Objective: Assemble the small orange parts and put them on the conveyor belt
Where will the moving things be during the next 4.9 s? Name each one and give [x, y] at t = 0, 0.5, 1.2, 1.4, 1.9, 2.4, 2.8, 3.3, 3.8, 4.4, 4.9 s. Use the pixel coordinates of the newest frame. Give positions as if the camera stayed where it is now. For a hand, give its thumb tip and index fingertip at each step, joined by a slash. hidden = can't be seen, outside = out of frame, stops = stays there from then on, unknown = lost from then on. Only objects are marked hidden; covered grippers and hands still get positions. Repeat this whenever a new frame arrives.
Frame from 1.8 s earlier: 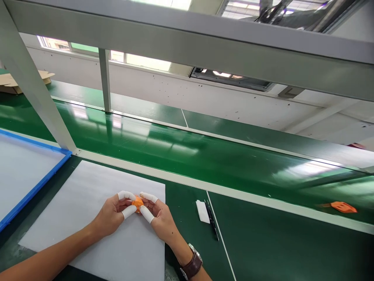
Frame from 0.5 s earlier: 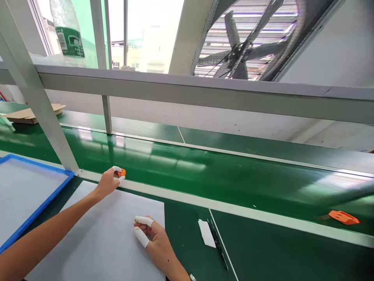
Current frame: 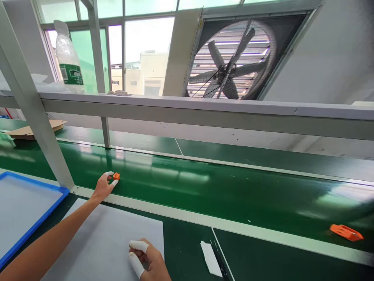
small orange plastic casing: [116, 176] [7, 171] stops
left hand: [117, 182]/[114, 175] [108, 275]/[122, 269] outside outside [112, 279]/outside [108, 275]/outside outside outside outside [106, 278]/outside outside
right hand: [129, 252]/[126, 248] [126, 260]/[122, 254] [141, 261]/[127, 251] unknown

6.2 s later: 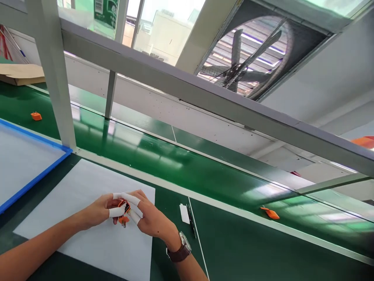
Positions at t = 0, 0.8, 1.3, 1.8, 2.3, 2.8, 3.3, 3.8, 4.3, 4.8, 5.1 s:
small orange plastic casing: [123, 212] [117, 201] [121, 189] [123, 186] [131, 182] [139, 180] [142, 178] [145, 174] [152, 172] [150, 169] [144, 170]
left hand: [126, 207]/[131, 202] [124, 206]/[128, 203] [123, 204]/[128, 200] [124, 203]/[127, 198] [125, 205]/[132, 199] [124, 210]/[132, 198] [125, 207]/[130, 197] [125, 208]/[131, 197] [124, 213]/[131, 208] [118, 202]/[121, 200] [116, 200]/[120, 200]
right hand: [133, 210]/[123, 193] [130, 212]/[130, 204] [131, 210]/[131, 202] [129, 212]/[129, 202] [129, 212]/[126, 201] [127, 211]/[126, 196] [130, 210]/[128, 195] [128, 208]/[126, 196] [132, 206]/[131, 194] [133, 209]/[130, 197] [135, 206]/[130, 199]

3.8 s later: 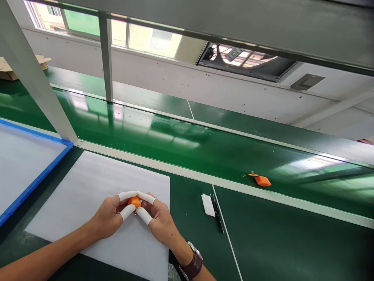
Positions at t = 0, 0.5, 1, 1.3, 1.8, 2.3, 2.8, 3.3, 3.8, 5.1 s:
small orange plastic casing: [134, 202] [138, 200] [126, 197] [126, 195] [133, 204] [136, 204] [134, 204] [130, 204] [129, 206] [135, 201]
small orange plastic casing: [262, 181] [262, 181] [262, 181] [262, 181] [262, 181] [262, 181] [262, 181] [211, 179] [190, 178] [180, 197]
left hand: [134, 207]/[140, 193] [132, 212]/[139, 208] [125, 200]/[128, 199] [123, 198]/[127, 198] [128, 206]/[135, 201] [130, 208]/[138, 195] [129, 206]/[137, 197] [125, 208]/[131, 200] [126, 207]/[132, 198] [128, 208]/[133, 201]
right hand: [136, 209]/[134, 193] [140, 206]/[140, 189] [144, 207]/[138, 194] [146, 202]/[139, 195] [137, 210]/[135, 194] [137, 210]/[135, 196] [144, 204]/[137, 193] [190, 173]/[193, 161] [185, 179]/[188, 166] [137, 204]/[138, 189]

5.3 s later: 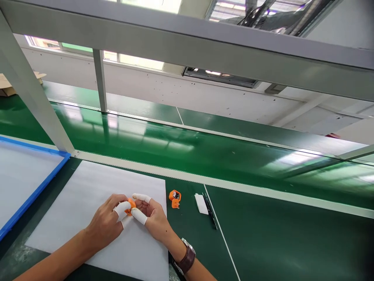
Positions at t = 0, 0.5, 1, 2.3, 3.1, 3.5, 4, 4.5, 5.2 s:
small orange plastic casing: [130, 206] [120, 183] [122, 143] [100, 138] stops
small orange plastic casing: [175, 198] [175, 198] [175, 198] hidden [133, 212] [130, 214] [129, 211] [130, 206] [131, 209]
left hand: [128, 209]/[134, 204] [120, 186]/[121, 182] [126, 145]/[124, 143] [129, 205]/[134, 198] [131, 220]/[136, 204] [131, 218]/[135, 211] [131, 209]/[134, 205] [130, 206]/[133, 200] [131, 208]/[138, 200]
right hand: [132, 210]/[133, 196] [132, 212]/[128, 200] [133, 212]/[127, 205] [158, 202]/[159, 190] [136, 222]/[130, 209] [138, 217]/[133, 208] [138, 216]/[134, 208] [139, 212]/[133, 203] [134, 214]/[132, 203]

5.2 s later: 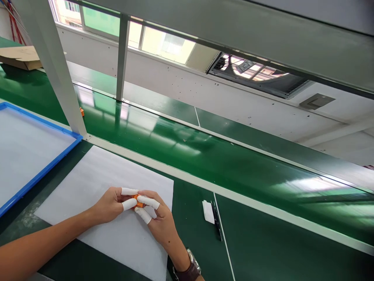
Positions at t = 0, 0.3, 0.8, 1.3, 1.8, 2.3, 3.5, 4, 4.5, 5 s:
small orange plastic casing: [139, 201] [143, 199] [155, 200] [148, 199] [145, 196] [150, 188] [118, 121] stops
left hand: [139, 200]/[145, 193] [138, 204]/[145, 197] [139, 205]/[146, 198] [138, 198]/[143, 193] [138, 206]/[140, 187] [135, 184]/[136, 172] [133, 222]/[150, 209] [138, 222]/[133, 217] [140, 225]/[135, 217] [141, 224]/[134, 218]
right hand: [141, 207]/[139, 196] [142, 205]/[140, 192] [143, 206]/[141, 190] [152, 199]/[146, 192] [149, 201]/[142, 192] [149, 201]/[141, 196] [154, 208]/[141, 199] [155, 206]/[143, 201] [149, 203]/[144, 203] [148, 205]/[144, 203]

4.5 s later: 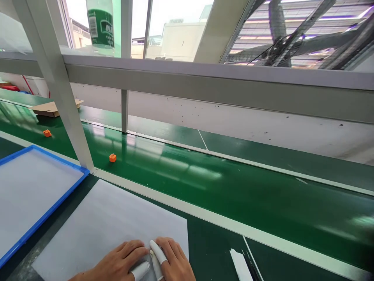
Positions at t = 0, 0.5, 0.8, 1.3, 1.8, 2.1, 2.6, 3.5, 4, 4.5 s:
left hand: outside/[140, 276] outside/[139, 277] outside/[139, 277] [146, 280]/[138, 274] [144, 279]/[138, 274] outside/[136, 276] outside outside/[135, 280] [140, 278]/outside [139, 279]/outside
right hand: [157, 253]/[151, 253] [156, 256]/[151, 254] [163, 255]/[151, 245] [163, 253]/[151, 245] [168, 261]/[153, 252] [166, 258]/[155, 253] [165, 255]/[155, 248] [170, 256]/[155, 247] [167, 252]/[156, 243] [168, 251]/[156, 243]

